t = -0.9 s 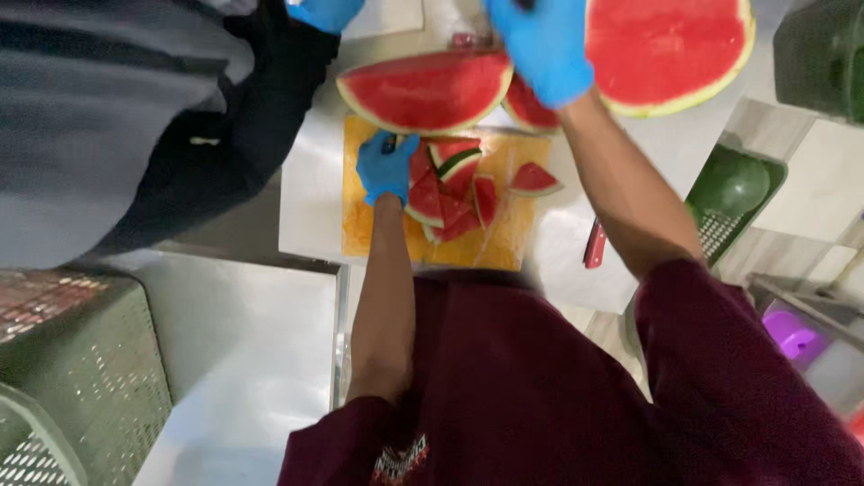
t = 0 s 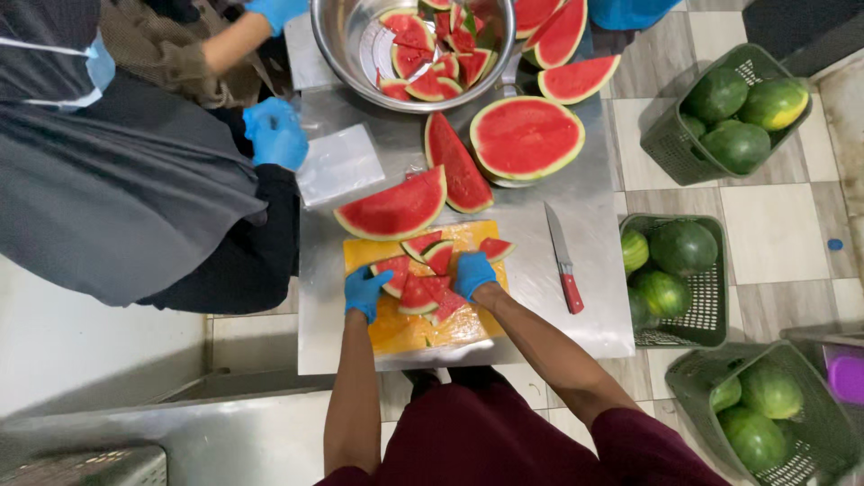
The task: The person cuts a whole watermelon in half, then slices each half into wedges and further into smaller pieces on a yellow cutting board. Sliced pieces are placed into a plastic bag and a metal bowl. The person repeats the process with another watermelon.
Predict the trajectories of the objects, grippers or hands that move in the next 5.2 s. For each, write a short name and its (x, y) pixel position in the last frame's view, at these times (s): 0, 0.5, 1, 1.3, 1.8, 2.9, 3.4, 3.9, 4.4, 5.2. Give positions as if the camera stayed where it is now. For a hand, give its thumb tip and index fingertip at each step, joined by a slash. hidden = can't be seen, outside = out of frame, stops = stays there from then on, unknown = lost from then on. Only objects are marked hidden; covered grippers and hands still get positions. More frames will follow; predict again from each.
handful of watermelon pieces: (391, 274) (424, 100) hidden hidden hidden hidden hidden hidden hidden hidden
handful of watermelon pieces: (447, 261) (482, 75) hidden hidden hidden hidden hidden hidden hidden hidden
triangular watermelon piece: (495, 248) (495, 248) (495, 248) (495, 248) (497, 276) (437, 323) hidden hidden hidden hidden
pair of small watermelon slices: (425, 247) (425, 247) (425, 247) (425, 247) (425, 247) (425, 247) (425, 247) (446, 282) (426, 270) (502, 286)
left hand: (394, 266)/(386, 258) (422, 95)/(398, 72) (410, 137)/(403, 114) (419, 325)/(362, 291) (454, 300)/(399, 277) unknown
right hand: (455, 275)/(458, 267) (486, 51)/(489, 40) (499, 179)/(492, 158) (491, 300)/(484, 249) (494, 256)/(494, 242) (443, 348)/(438, 324) unknown

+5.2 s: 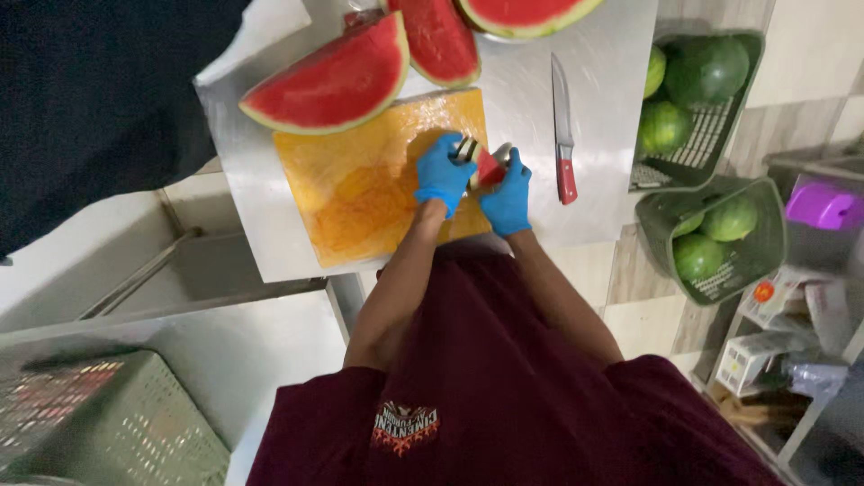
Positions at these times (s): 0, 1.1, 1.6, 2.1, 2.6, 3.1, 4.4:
long watermelon wedge: (333, 81) (347, 77) (353, 132) (399, 201) (392, 209) (393, 206) (373, 180)
red-handled knife: (563, 130) (563, 130) (563, 130) (557, 146) (434, 195) (437, 202) (450, 183)
left hand: (475, 154)/(461, 129) (258, 94)/(277, 75) (274, 172)/(290, 163) (321, 212)/(324, 181) (311, 211)/(328, 202) (320, 224)/(333, 213) (390, 216)/(314, 168)

